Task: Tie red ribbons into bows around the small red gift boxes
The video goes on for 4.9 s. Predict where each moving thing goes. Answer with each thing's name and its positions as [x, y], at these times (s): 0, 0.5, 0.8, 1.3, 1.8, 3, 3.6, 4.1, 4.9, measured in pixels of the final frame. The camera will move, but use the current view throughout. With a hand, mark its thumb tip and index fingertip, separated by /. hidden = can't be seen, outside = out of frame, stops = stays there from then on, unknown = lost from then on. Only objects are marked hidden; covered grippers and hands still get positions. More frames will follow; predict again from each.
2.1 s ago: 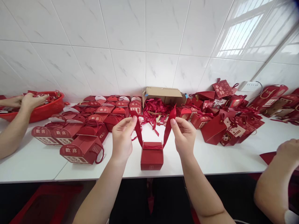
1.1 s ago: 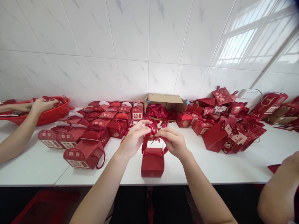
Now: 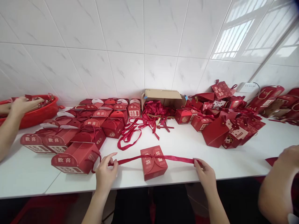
red gift box with gold characters: [154, 162] [154, 163] [154, 166] [155, 167] [155, 167] [155, 172] stops
red satin ribbon: [154, 157] [153, 157] [153, 158] [154, 159] [155, 160] [164, 155] [158, 158] [153, 158] [157, 151]
left hand: [116, 159]/[117, 153] [146, 158]/[146, 152] [148, 159]/[146, 150] [150, 159]/[144, 155] [149, 159]/[137, 164] [160, 153]/[162, 148] [148, 156]/[146, 146] [143, 153]/[140, 167] [159, 147]/[165, 148]
right hand: [196, 159]/[195, 159] [166, 153]/[164, 148] [161, 160]/[166, 163] [162, 159]/[167, 168] [168, 160]/[171, 168] [172, 161]/[169, 159] [160, 158]/[157, 159] [159, 157]/[155, 158] [155, 162]/[153, 162]

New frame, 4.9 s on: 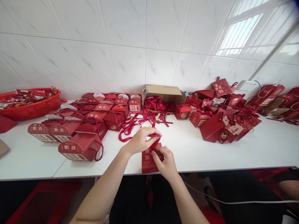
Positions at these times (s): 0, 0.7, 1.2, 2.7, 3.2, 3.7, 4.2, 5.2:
red gift box with gold characters: [151, 159] [151, 159] [151, 159] [154, 164] [157, 171] [157, 171] [158, 170] [157, 168]
red satin ribbon: [155, 142] [153, 147] [153, 147] [157, 152] [158, 163] [153, 163] [155, 161] [158, 159]
left hand: [157, 138]/[162, 138] [149, 146]/[150, 148] [151, 150]/[149, 151] [155, 153]/[157, 152] [157, 157]/[159, 159] [155, 156]/[159, 159] [152, 159]/[156, 159] [156, 156]/[151, 159]
right hand: [153, 151]/[151, 152] [155, 147]/[157, 146] [156, 148]/[158, 145] [165, 152]/[162, 147] [160, 155]/[160, 155] [163, 161]/[152, 162] [163, 163]/[151, 165] [160, 164]/[151, 167]

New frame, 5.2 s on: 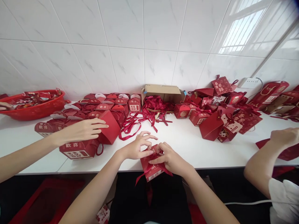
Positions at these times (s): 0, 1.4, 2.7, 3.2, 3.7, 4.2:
red gift box with gold characters: [153, 164] [153, 165] [154, 165] [159, 165] [195, 124] [195, 124]
red satin ribbon: [154, 156] [154, 157] [156, 157] [160, 161] [198, 119] [198, 119]
left hand: [153, 153]/[147, 156] [155, 155]/[148, 156] [154, 156]/[150, 154] [155, 149]/[153, 144] [142, 151]/[141, 147] [142, 152]/[141, 149]
right hand: [157, 161]/[148, 163] [165, 149]/[163, 152] [168, 157]/[167, 159] [163, 178]/[163, 144] [177, 137]/[177, 131] [153, 132]/[154, 130]

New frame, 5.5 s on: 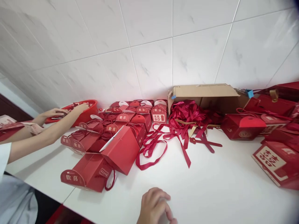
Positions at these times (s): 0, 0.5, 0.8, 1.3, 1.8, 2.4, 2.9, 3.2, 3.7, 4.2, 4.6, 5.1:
red satin ribbon: hidden hidden hidden outside hidden [204, 216] [209, 167] [204, 192] hidden hidden hidden hidden
red gift box with cord handles: [243, 126] [243, 126] [243, 126] [243, 126] [243, 126] [243, 126] [239, 123] [225, 150] outside outside outside outside
left hand: [169, 220]/[168, 220] [169, 217]/[170, 220] [170, 217]/[170, 221] outside outside [145, 221]/[146, 221] [145, 205]/[141, 189] [143, 206]/[140, 191] outside/[161, 197] outside/[177, 204] outside/[200, 221] outside

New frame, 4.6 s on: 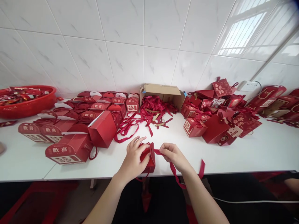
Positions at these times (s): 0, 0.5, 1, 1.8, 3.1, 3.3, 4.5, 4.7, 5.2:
red satin ribbon: [178, 179] [172, 171] [158, 169] [152, 172] [157, 160] [156, 154] [149, 155] stops
red gift box with cord handles: [147, 159] [147, 158] [143, 160] [141, 163] [144, 160] stops
left hand: [148, 153]/[151, 148] [147, 149]/[149, 151] [138, 151]/[138, 145] [128, 158]/[127, 153] [135, 150]/[133, 157] [135, 151]/[130, 159] [132, 153]/[123, 161] [132, 155]/[124, 163] [124, 169]/[123, 177]
right hand: [159, 149]/[163, 154] [155, 148]/[156, 152] [157, 136]/[155, 140] [138, 150]/[137, 155] [156, 159]/[158, 160] [159, 155]/[162, 160] [163, 150]/[171, 158] [162, 153]/[168, 161] [167, 163]/[168, 157]

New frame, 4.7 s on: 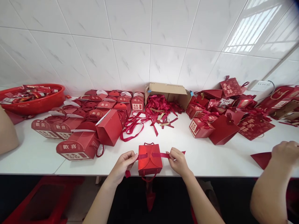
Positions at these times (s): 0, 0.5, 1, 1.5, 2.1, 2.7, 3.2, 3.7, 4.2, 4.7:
red satin ribbon: [156, 155] [155, 153] [155, 153] [155, 153] [155, 151] [154, 151] [153, 150] [156, 148] [156, 150] [157, 153]
left hand: [139, 154]/[130, 162] [131, 168]/[130, 175] [140, 163]/[141, 157] [141, 157]/[140, 157] [125, 155]/[126, 152] [114, 152]/[116, 147] [108, 146]/[110, 144] [124, 128]/[119, 126] [152, 124]/[148, 119] [154, 124]/[152, 120]
right hand: [169, 153]/[175, 161] [173, 163]/[175, 158] [164, 161]/[160, 159] [168, 161]/[164, 156] [181, 153]/[182, 155] [184, 153]/[185, 154] [192, 150]/[191, 151] [192, 132]/[191, 134] [173, 123]/[173, 131] [173, 125]/[173, 132]

